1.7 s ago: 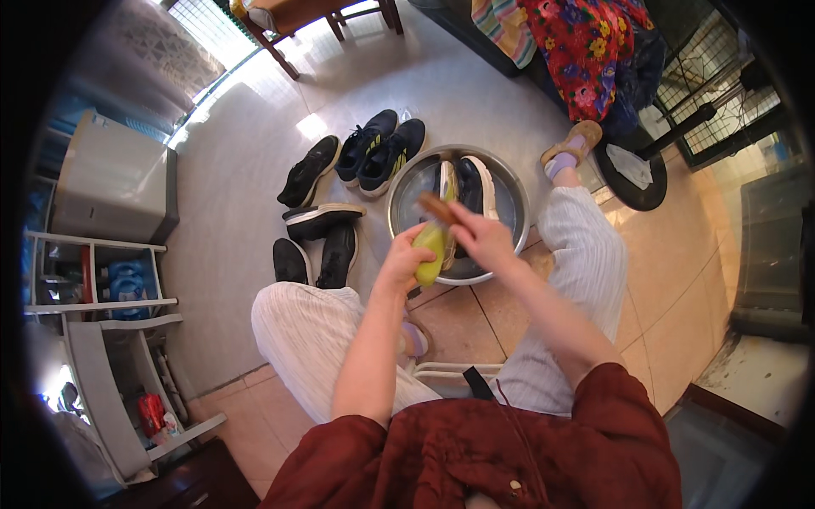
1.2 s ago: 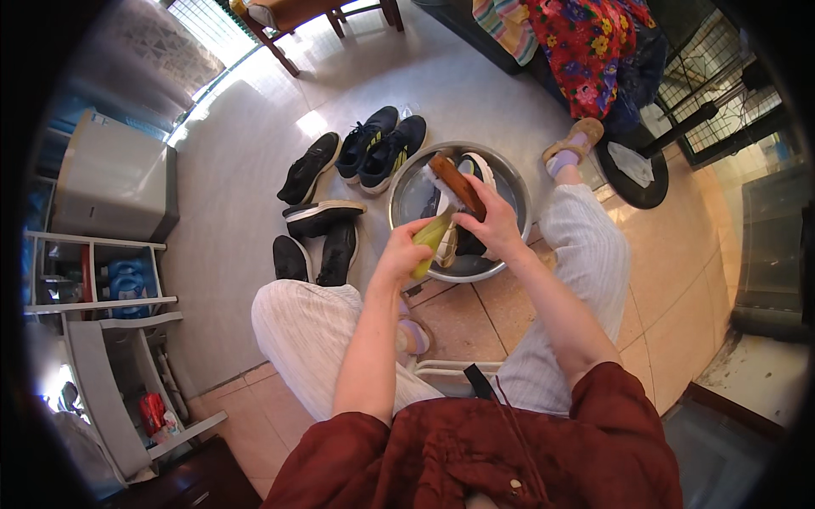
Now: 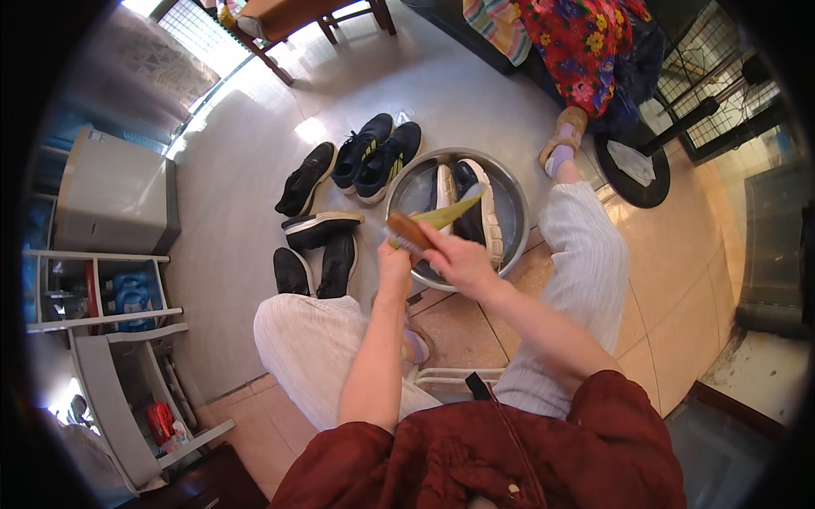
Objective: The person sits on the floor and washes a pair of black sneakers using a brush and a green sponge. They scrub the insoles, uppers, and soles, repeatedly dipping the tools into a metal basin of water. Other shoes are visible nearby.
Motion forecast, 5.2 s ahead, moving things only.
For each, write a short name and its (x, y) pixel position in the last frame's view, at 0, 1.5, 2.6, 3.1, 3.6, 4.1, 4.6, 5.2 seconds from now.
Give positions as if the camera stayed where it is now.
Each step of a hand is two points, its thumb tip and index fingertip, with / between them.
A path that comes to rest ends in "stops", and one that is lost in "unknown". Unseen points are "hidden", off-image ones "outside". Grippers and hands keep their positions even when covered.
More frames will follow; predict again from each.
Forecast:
green and grey insole: (439, 216) (475, 214) (451, 255) (437, 237) (476, 260) (447, 259) (458, 241) (459, 239)
wooden scrub brush: (413, 235) (515, 196) (446, 212) (438, 257) (471, 210) (450, 243) (511, 215) (507, 208)
left hand: (413, 234)/(414, 220) (462, 247)/(469, 224) (473, 267)/(434, 210) (466, 262)/(447, 234) (480, 281)/(465, 225) (463, 280)/(440, 229) (463, 265)/(447, 224) (458, 260)/(451, 242)
right hand: (427, 255)/(424, 224) (494, 196)/(499, 192) (459, 231)/(451, 205) (459, 277)/(447, 251) (483, 225)/(477, 204) (468, 262)/(460, 235) (504, 227)/(511, 208) (511, 219)/(513, 208)

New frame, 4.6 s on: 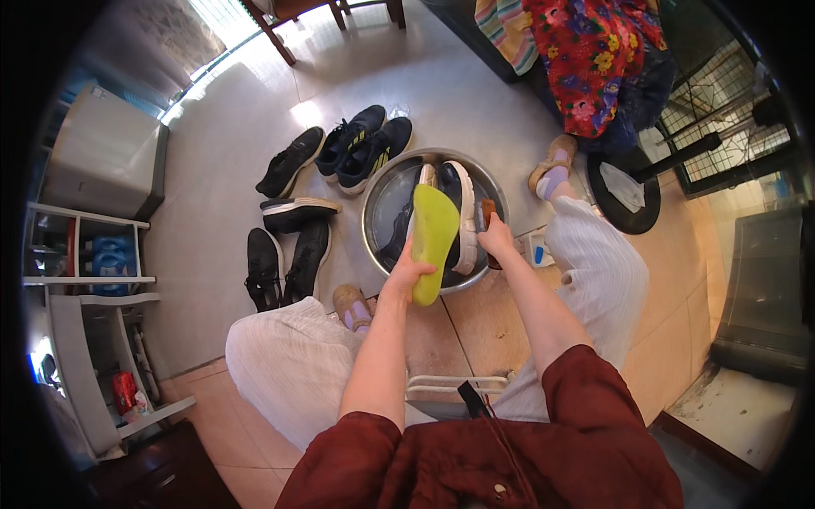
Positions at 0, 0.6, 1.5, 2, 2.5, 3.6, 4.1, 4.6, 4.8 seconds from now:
wooden scrub brush: (490, 223) (488, 215) (436, 214) (490, 217) (470, 200) (410, 245) (488, 222) (435, 231) (441, 220)
left hand: (434, 267)/(423, 224) (430, 262)/(425, 242) (427, 264)/(427, 239) (422, 266)/(418, 244) (422, 262)/(415, 247) (415, 259)/(413, 238) (410, 290)/(406, 268) (405, 267)/(399, 239) (409, 265)/(406, 234)
right hand: (482, 234)/(492, 216) (490, 227)/(493, 216) (448, 231)/(442, 213) (487, 228)/(492, 218) (474, 216)/(477, 200) (431, 265)/(421, 245) (487, 235)/(489, 233) (449, 250)/(446, 231) (448, 236)/(446, 219)

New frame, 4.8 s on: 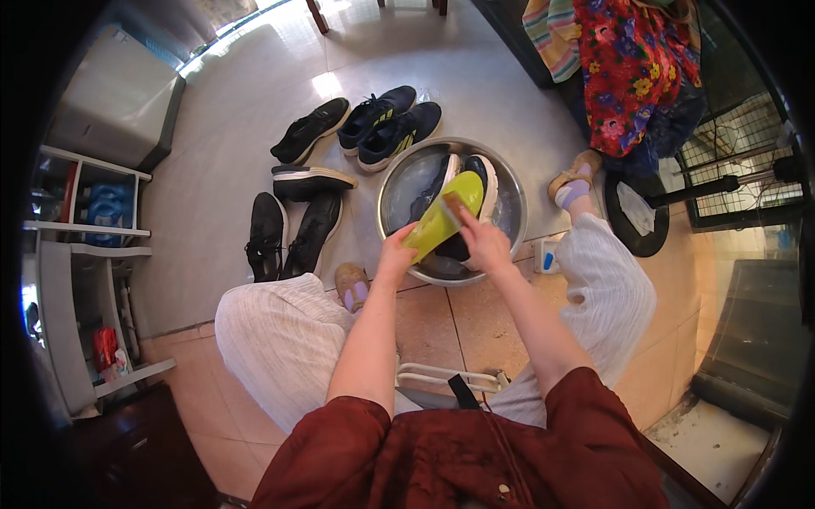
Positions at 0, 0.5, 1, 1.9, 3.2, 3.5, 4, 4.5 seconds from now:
green and grey insole: (441, 219) (444, 214) (452, 219) (457, 241) (429, 236) (436, 236) (451, 251) (453, 268)
wooden scrub brush: (457, 213) (442, 218) (434, 230) (484, 210) (497, 225) (447, 238) (444, 217) (457, 212)
left hand: (419, 253)/(418, 222) (417, 251)/(417, 220) (436, 257)/(435, 221) (454, 258)/(458, 217) (428, 249)/(413, 211) (440, 253)/(427, 209) (449, 264)/(438, 213) (454, 257)/(446, 213)
right hand: (463, 230)/(463, 212) (451, 233)/(450, 217) (449, 245)/(446, 229) (467, 212)/(483, 198) (498, 232)/(500, 230) (462, 252)/(463, 233) (455, 239)/(456, 222) (459, 234)/(464, 217)

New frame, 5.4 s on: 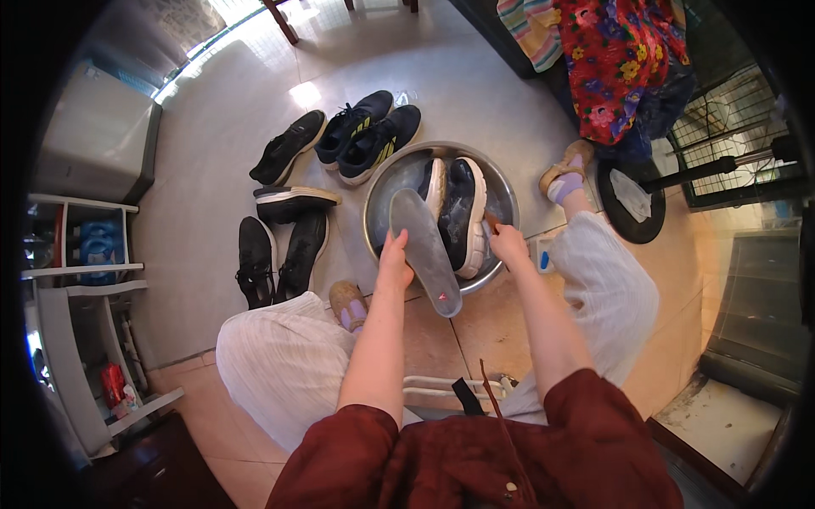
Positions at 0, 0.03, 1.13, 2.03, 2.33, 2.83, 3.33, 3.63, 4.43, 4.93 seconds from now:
green and grey insole: (425, 252) (428, 250) (435, 224) (426, 225) (420, 223) (436, 208) (429, 260) (416, 253) (431, 252) (440, 260)
wooden scrub brush: (492, 224) (496, 221) (507, 207) (456, 227) (454, 230) (485, 211) (456, 205) (500, 218) (439, 230) (456, 217)
left hand: (415, 234)/(410, 216) (409, 233)/(405, 217) (427, 227)/(416, 195) (393, 217)/(391, 203) (384, 219)/(379, 205) (386, 222)/(414, 204) (427, 241)/(451, 226) (402, 237)/(432, 228) (419, 236)/(441, 230) (432, 244)/(436, 219)
right hand: (497, 236)/(499, 229) (497, 235)/(498, 226) (503, 221)/(508, 213) (457, 254)/(463, 231) (456, 254)/(461, 233) (460, 213)/(476, 203) (456, 234)/(465, 198) (496, 232)/(503, 221) (451, 253)/(451, 242) (460, 232)/(460, 231)

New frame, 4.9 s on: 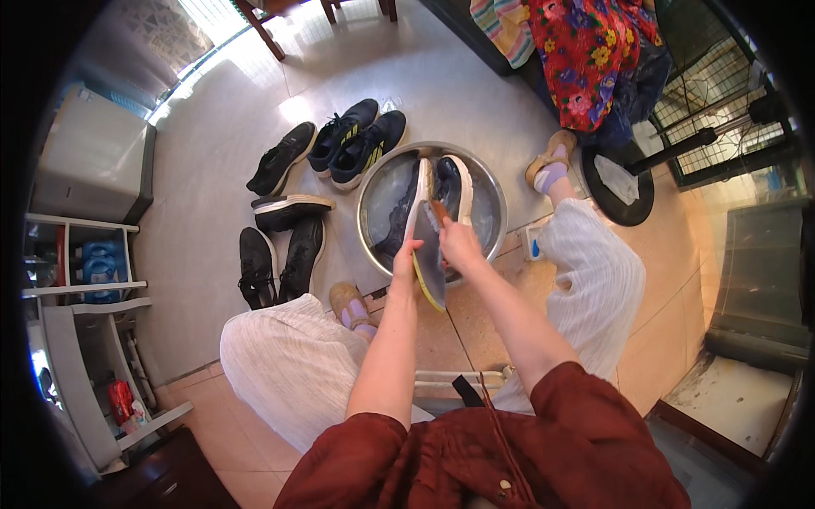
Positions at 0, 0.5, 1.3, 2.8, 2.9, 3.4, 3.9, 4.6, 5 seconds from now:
green and grey insole: (428, 257) (408, 245) (412, 241) (417, 237) (415, 232) (413, 217) (408, 211) (415, 184) (415, 184)
wooden scrub brush: (439, 215) (411, 230) (478, 226) (484, 208) (485, 217) (440, 231) (492, 215) hidden hidden
left hand: (418, 242)/(421, 219) (405, 236)/(408, 210) (379, 222)/(420, 215) (411, 238)/(413, 223) (411, 236)/(411, 217) (422, 251)/(402, 216) (392, 240)/(389, 205) (392, 220)/(400, 198) (386, 216)/(393, 205)
right hand: (444, 228)/(445, 228) (423, 249)/(423, 242) (483, 230)/(482, 227) (485, 221)/(486, 218) (485, 227)/(485, 226) (450, 253)/(451, 233) (487, 230)/(492, 220) (477, 238)/(476, 223) (472, 215)/(473, 199)

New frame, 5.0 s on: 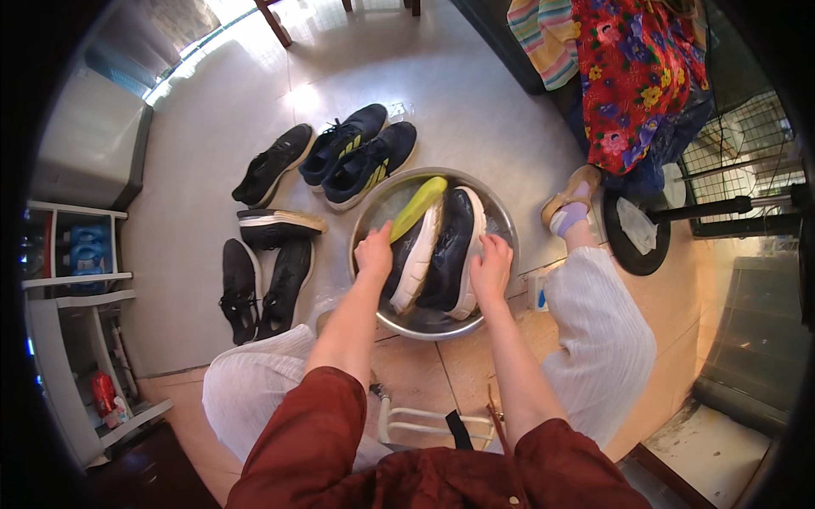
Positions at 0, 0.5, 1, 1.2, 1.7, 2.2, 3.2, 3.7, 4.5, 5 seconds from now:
green and grey insole: (416, 209) (420, 231) (450, 225) (446, 210) (430, 208) (414, 233) (396, 237) (437, 232) (425, 243) (398, 222)
left hand: (381, 243)/(390, 230) (393, 241)/(406, 223) (451, 261)/(455, 229) (464, 237)/(455, 205) (434, 220)/(415, 186) (406, 224)/(406, 214) (391, 246)/(384, 236) (432, 239)/(420, 220) (422, 230)/(424, 242) (400, 235)/(373, 233)
right hand: (477, 256)/(481, 237) (450, 199)/(446, 222) (442, 206)/(440, 193) (443, 182)/(441, 178) (428, 191)/(421, 199) (406, 205)/(416, 205) (406, 224)/(407, 208) (437, 220)/(438, 207) (439, 230)/(430, 242) (403, 209)/(415, 181)

